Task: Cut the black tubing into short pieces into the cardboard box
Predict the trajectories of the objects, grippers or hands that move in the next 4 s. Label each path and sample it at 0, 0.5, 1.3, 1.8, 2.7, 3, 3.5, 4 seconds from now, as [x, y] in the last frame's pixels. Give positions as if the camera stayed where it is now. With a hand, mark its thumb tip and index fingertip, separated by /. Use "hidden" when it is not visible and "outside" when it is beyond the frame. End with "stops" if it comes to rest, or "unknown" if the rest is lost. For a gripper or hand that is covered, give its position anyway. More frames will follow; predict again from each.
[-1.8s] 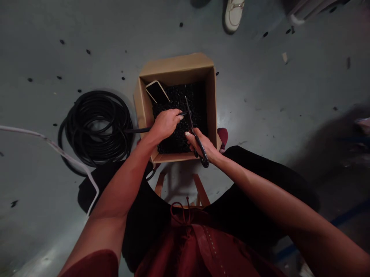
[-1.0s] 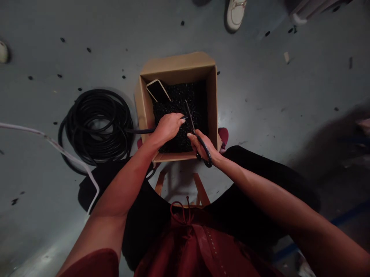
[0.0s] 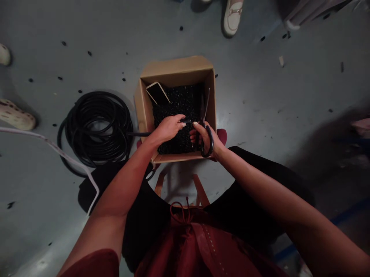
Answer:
black-handled scissors: [205, 127] [207, 123] [197, 130] [194, 133] [194, 133] [195, 132] [195, 131] [194, 136]
coiled black tubing: [186, 122] [188, 126] [181, 109] [182, 109] [183, 114] [183, 114] [183, 115] [182, 120]
left hand: [183, 124]/[186, 119] [186, 130]/[191, 125] [178, 112]/[180, 112] [178, 111]/[180, 111] [181, 115]/[184, 115] [182, 116]/[184, 116] [182, 118]/[183, 120] [180, 121]/[181, 125]
right hand: [192, 123]/[196, 127] [193, 126]/[198, 120] [189, 127]/[188, 132] [185, 135]/[186, 135] [186, 132]/[186, 135] [186, 132]/[187, 135] [187, 132]/[191, 138] [186, 137]/[191, 140]

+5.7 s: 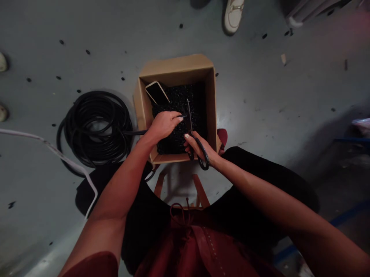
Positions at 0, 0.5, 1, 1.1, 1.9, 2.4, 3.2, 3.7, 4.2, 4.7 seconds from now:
left hand: [180, 118]/[184, 121] [181, 120]/[182, 127] [178, 123]/[177, 128] [178, 124]/[178, 128] [176, 118]/[180, 117] [177, 118]/[182, 118] [179, 121]/[182, 123] [178, 121]/[181, 122] [176, 124]/[173, 130] [176, 125]/[172, 130]

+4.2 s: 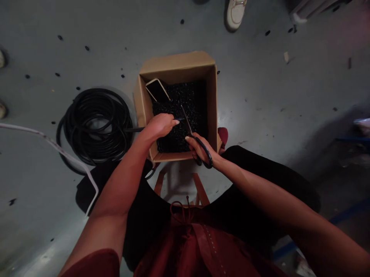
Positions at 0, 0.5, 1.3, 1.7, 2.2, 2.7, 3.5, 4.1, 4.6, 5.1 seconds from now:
black-handled scissors: [192, 135] [192, 137] [194, 132] [193, 133] [193, 133] [194, 133] [194, 135] [200, 135] [198, 178] [201, 219]
coiled black tubing: [179, 120] [178, 121] [179, 111] [181, 112] [182, 114] [183, 116] [182, 120] [164, 101] [151, 176] [212, 200]
left hand: [177, 122]/[174, 129] [176, 123]/[173, 129] [175, 113]/[174, 118] [178, 114]/[178, 116] [180, 116]/[179, 119] [182, 119]/[180, 121] [181, 122]/[178, 124] [162, 106]/[161, 106] [149, 186]/[150, 174] [210, 211]/[213, 200]
right hand: [185, 137]/[190, 142] [185, 140]/[190, 144] [186, 132]/[186, 136] [184, 133]/[185, 137] [184, 133]/[185, 138] [186, 131]/[187, 136] [185, 133]/[190, 141] [193, 129]/[192, 137] [192, 177]/[191, 175] [198, 211]/[192, 202]

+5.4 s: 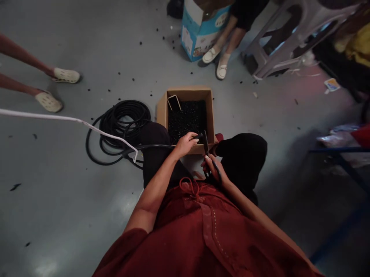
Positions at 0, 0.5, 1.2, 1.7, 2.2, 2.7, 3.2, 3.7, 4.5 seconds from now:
black-handled scissors: [208, 158] [209, 150] [206, 152] [205, 148] [201, 145] [205, 143] [213, 137] [207, 140] [203, 150]
right hand: [206, 157]/[203, 158] [203, 154]/[203, 149] [199, 154]/[201, 145] [200, 151]/[200, 147] [197, 147]/[197, 147] [198, 143]/[201, 144] [203, 138]/[207, 135] [202, 142]/[202, 141] [197, 153]/[197, 150]

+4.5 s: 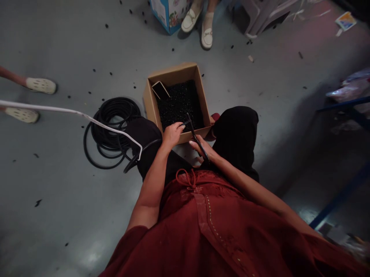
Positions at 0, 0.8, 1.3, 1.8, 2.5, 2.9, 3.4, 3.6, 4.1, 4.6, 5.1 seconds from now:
black-handled scissors: [195, 137] [195, 136] [193, 133] [194, 133] [196, 133] [194, 135] [193, 135] [193, 135] [193, 136] [194, 134] [198, 122]
left hand: [183, 126]/[185, 125] [184, 128]/[186, 126] [182, 126]/[184, 127] [182, 126]/[184, 127] [182, 122]/[184, 121] [185, 124]/[187, 125] [186, 126]/[188, 125] [186, 127]/[187, 126] [185, 127]/[187, 129] [185, 127]/[186, 127] [186, 134]/[188, 125]
right hand: [189, 142]/[190, 138] [189, 141]/[189, 139] [188, 137]/[190, 138] [189, 135]/[192, 140] [191, 138]/[192, 134] [189, 140]/[190, 135] [188, 140]/[189, 136] [189, 140]/[190, 136] [189, 139]/[191, 141] [188, 135]/[192, 138] [187, 127]/[193, 123]

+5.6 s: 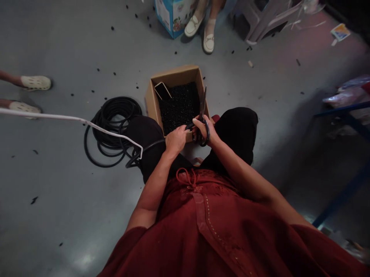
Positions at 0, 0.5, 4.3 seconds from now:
black-handled scissors: [202, 119] [199, 138] hidden
right hand: [192, 118]/[196, 120] [194, 141]/[194, 140] unknown

